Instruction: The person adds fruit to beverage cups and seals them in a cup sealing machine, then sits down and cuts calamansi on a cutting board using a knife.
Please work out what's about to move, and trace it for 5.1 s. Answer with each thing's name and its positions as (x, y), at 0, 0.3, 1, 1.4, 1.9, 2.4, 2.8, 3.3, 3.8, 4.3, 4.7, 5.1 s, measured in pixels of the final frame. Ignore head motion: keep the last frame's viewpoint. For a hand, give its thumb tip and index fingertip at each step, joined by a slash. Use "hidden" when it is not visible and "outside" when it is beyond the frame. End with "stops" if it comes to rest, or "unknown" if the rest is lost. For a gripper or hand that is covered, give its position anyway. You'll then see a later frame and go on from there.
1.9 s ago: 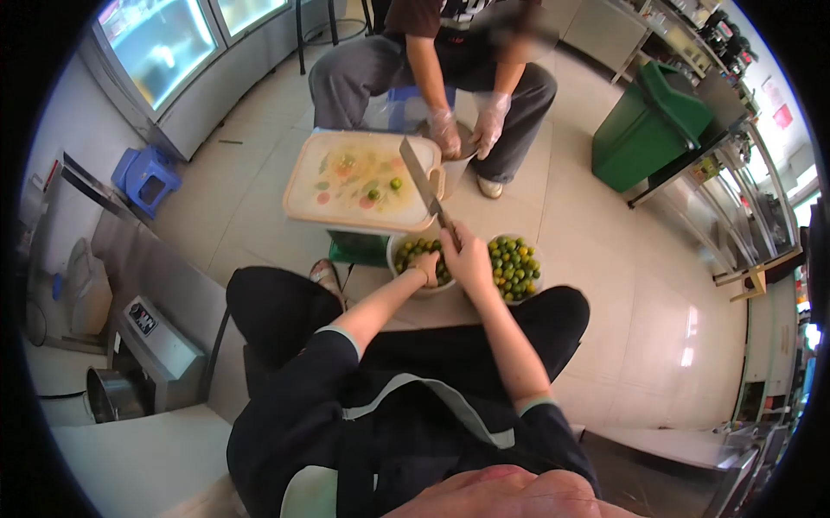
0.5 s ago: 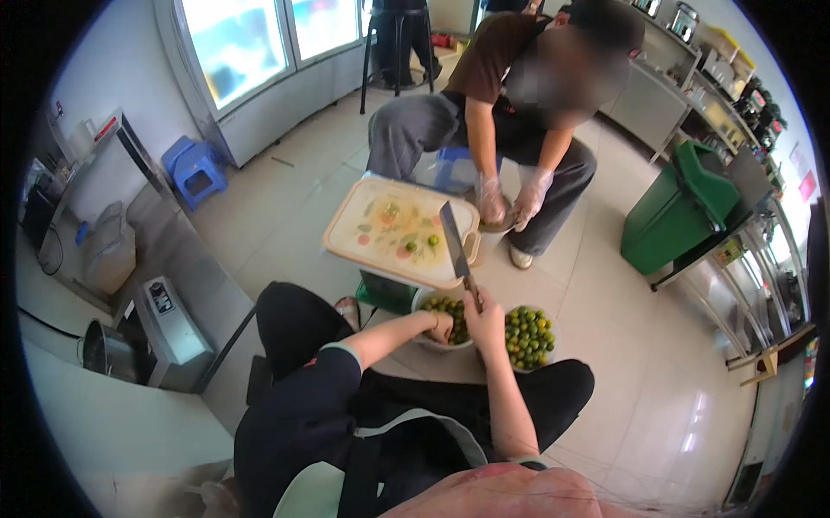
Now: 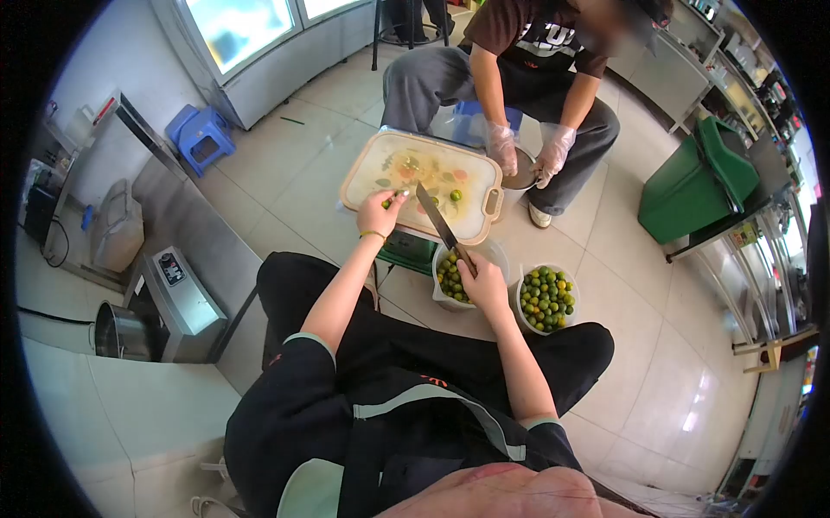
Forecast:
kitchen knife: (444, 228) (460, 221) (420, 220) (410, 213) (438, 222) (426, 220) (414, 215) (413, 215) (412, 215) (405, 215) (425, 224) (431, 223)
green calamansi: (388, 203) (398, 202) (388, 206) (401, 201) (422, 196) (431, 193) (442, 191) stops
green calamansi: hidden hidden hidden hidden hidden (389, 194) (396, 194) (398, 193) (397, 194) (396, 195) (411, 191) (433, 185)
right hand: (461, 261)/(466, 257) (471, 255)/(477, 256) (433, 257)/(440, 254) (419, 248)/(427, 245) (449, 266)/(458, 261) (438, 254)/(445, 254) (428, 254)/(436, 252) (425, 251)/(433, 251) (424, 252)/(432, 251) (413, 242)/(421, 241) (436, 261)/(447, 259) (443, 260)/(451, 258)

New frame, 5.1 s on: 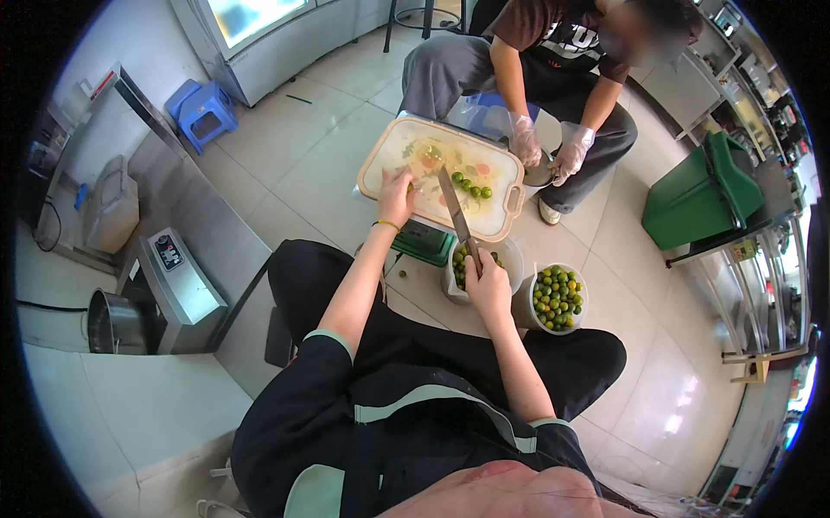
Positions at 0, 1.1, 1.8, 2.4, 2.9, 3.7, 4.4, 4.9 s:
kitchen knife: (459, 219) (443, 208) (437, 214) (463, 214) (454, 202) (460, 223) (452, 217) (452, 213)
yellow-green calamansi: (410, 188) (426, 190) (423, 187) (444, 167) stops
small green calamansi: (402, 273) (402, 273) (402, 273) hidden hidden (432, 190) stops
left hand: (417, 191)/(416, 175) (420, 192)/(425, 188) (418, 187)/(422, 187) (405, 275)/(404, 269) (397, 274)/(395, 269) (429, 195)/(426, 191) stops
right hand: (471, 259)/(477, 256) (452, 241)/(457, 243) (444, 252)/(453, 254) (477, 259)/(485, 251) (467, 238)/(473, 233) (472, 266)/(478, 259) (465, 259)/(472, 254) (462, 253)/(470, 247)

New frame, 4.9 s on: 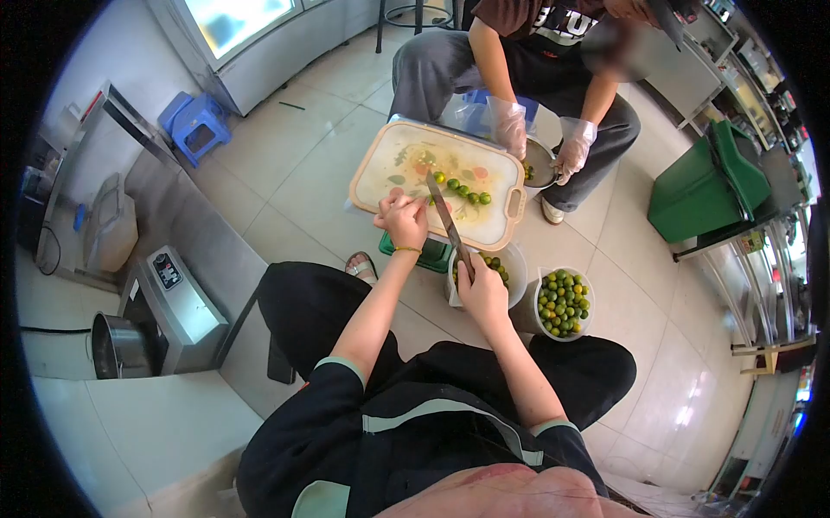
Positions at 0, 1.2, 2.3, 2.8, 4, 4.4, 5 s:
kitchen knife: (447, 224) (493, 261) (451, 238) (480, 231) (490, 244) (487, 243) (494, 241)
small green calamansi: (427, 201) (444, 201) (444, 201) hidden hidden hidden hidden
left hand: (424, 205)/(425, 201) (446, 178)/(445, 169) unknown
right hand: (460, 266)/(468, 260) (502, 311)/(508, 301) (470, 275)/(475, 261) (493, 272)/(496, 259) (504, 287)/(507, 275) (499, 289)/(503, 275) (507, 287)/(512, 276)

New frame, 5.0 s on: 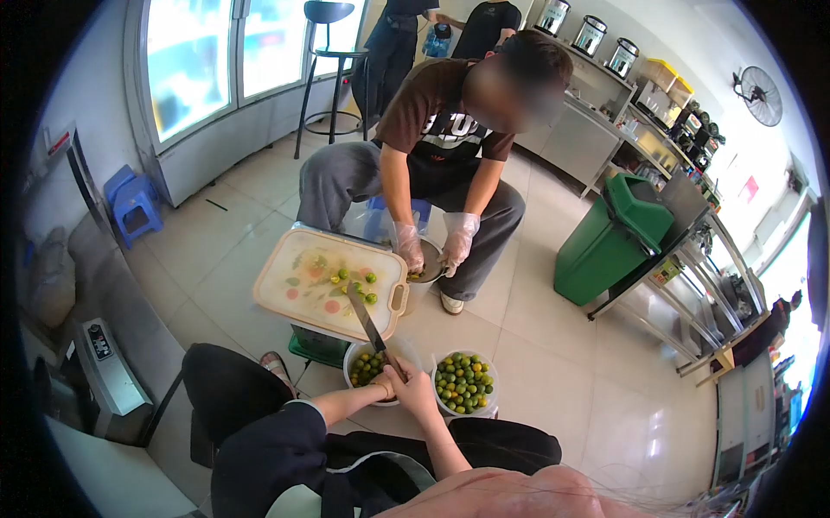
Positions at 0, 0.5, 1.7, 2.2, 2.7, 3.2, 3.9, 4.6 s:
kitchen knife: (372, 330) (355, 319) (317, 313) (316, 328) (320, 318) (341, 314) (311, 320) (301, 311)
dark green calamansi: hidden (308, 297) (310, 297) (312, 297) (325, 294) (343, 290) stops
right hand: (388, 369)/(394, 360) (370, 360)/(376, 352) (326, 344)/(332, 340) (324, 363)/(333, 359) (334, 354)/(342, 352) (351, 348)/(357, 343) (325, 355)/(331, 354) (309, 346)/(321, 346)

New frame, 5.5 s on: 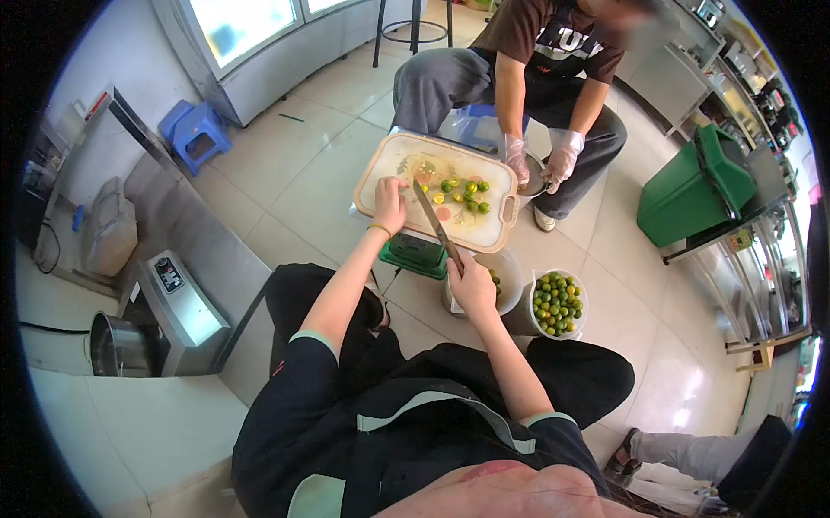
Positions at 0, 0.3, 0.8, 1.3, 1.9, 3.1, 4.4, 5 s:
kitchen knife: (437, 225) (457, 220) (442, 225) (441, 223) (433, 215) (430, 230) (474, 241) (495, 254)
yellow-green calamansi: hidden (386, 199) (420, 199) (422, 201) (420, 199) (442, 203) hidden hidden
left hand: (403, 195)/(402, 180) (390, 205)/(386, 198) (412, 202)/(414, 198) (413, 204)/(417, 200) (415, 201)/(418, 199) (457, 280)/(451, 277) (488, 281)/(482, 262) (498, 289)/(498, 281)
right hand: (452, 261)/(460, 258) (466, 254)/(472, 252) (456, 262)/(460, 261) (453, 262)/(459, 263) (440, 250)/(450, 251) (450, 266)/(461, 266) (494, 283)/(496, 281) (508, 293)/(510, 292)

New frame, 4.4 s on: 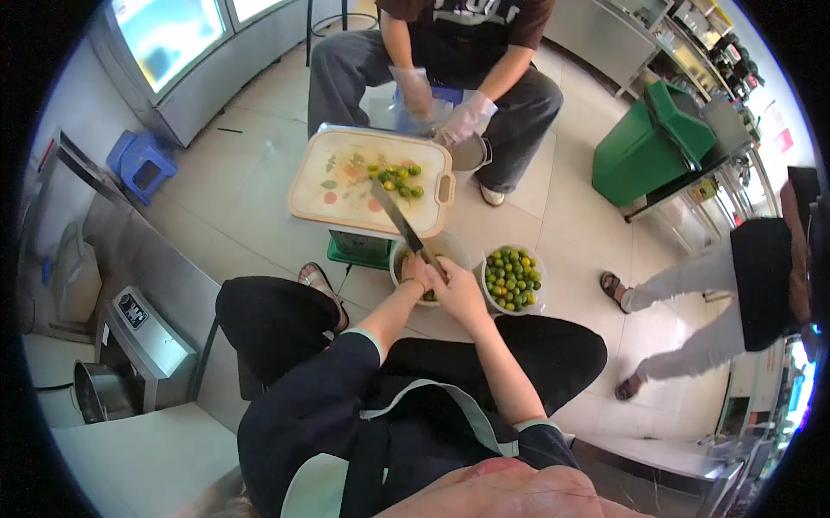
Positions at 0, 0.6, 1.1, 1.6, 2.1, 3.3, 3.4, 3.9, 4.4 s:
kitchen knife: (405, 228) (429, 238) (418, 241) (411, 236) (414, 234) (345, 210) (345, 209) (345, 210) (351, 213)
left hand: (437, 265)/(428, 247) (449, 271)/(448, 264) (442, 282)/(441, 275) (425, 288)/(426, 281) (420, 298)/(422, 289) (313, 202)/(309, 195) (313, 201)/(310, 193) (297, 187)/(294, 191) (324, 208)/(316, 201)
right hand: (431, 268)/(435, 266) (448, 277)/(453, 275) (437, 279)/(441, 277) (427, 274)/(428, 266) (432, 274)/(433, 271) (357, 244)/(371, 244) (357, 244)/(371, 243) (358, 248)/(368, 240) (367, 249)/(378, 246)

